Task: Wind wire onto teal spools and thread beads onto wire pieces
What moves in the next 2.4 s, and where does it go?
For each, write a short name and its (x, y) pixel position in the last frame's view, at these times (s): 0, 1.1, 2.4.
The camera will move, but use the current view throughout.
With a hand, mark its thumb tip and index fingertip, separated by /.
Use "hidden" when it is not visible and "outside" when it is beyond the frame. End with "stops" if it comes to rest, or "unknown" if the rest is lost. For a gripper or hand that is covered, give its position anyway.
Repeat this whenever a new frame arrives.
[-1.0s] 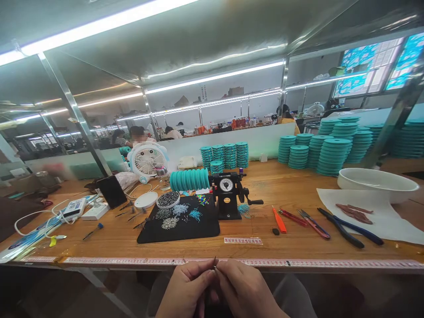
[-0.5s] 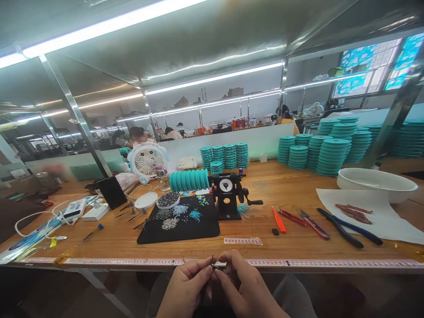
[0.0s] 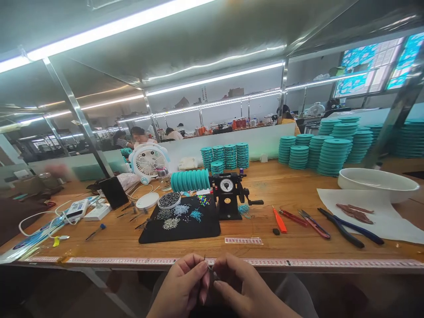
thin dark wire piece: (207, 267) (201, 255) (214, 264)
left hand: (210, 262)/(205, 277) (209, 238)/(205, 248) (219, 255)/(211, 266)
right hand: (215, 283)/(213, 280) (220, 267)/(212, 273) (220, 262)/(226, 279)

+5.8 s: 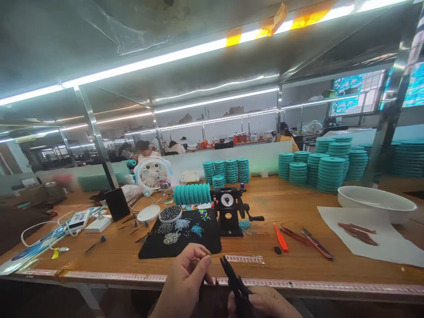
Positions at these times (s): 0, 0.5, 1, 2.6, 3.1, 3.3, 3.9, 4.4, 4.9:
dark blue-handled pliers: hidden (254, 271) (237, 283) hidden (336, 234) (347, 241) stops
red-handled thread snips: (317, 244) (317, 244) (317, 244) (317, 244) (317, 244) (309, 230) (295, 212) (289, 207) (311, 217)
thin dark wire piece: (205, 269) (201, 273) (203, 275) (244, 253) (271, 235) (271, 223) (278, 207) (277, 206) (272, 208)
left hand: (212, 254)/(210, 267) (210, 255)/(206, 271) (212, 257)/(208, 272) (246, 244)/(243, 251) (279, 225)/(268, 232) (279, 212)/(272, 217) (283, 196)/(279, 201) (279, 197)/(277, 199) (274, 191)/(271, 193)

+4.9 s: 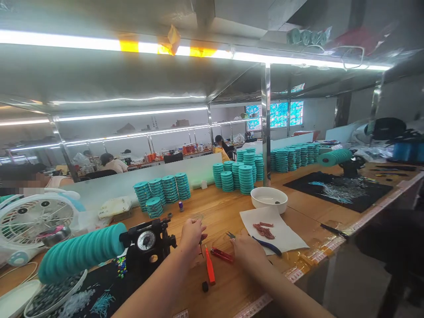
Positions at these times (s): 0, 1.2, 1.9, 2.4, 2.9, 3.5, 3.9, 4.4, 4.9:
red-handled thread snips: (234, 238) outside stops
thin dark wire piece: (201, 240) outside outside hidden hidden hidden hidden hidden hidden

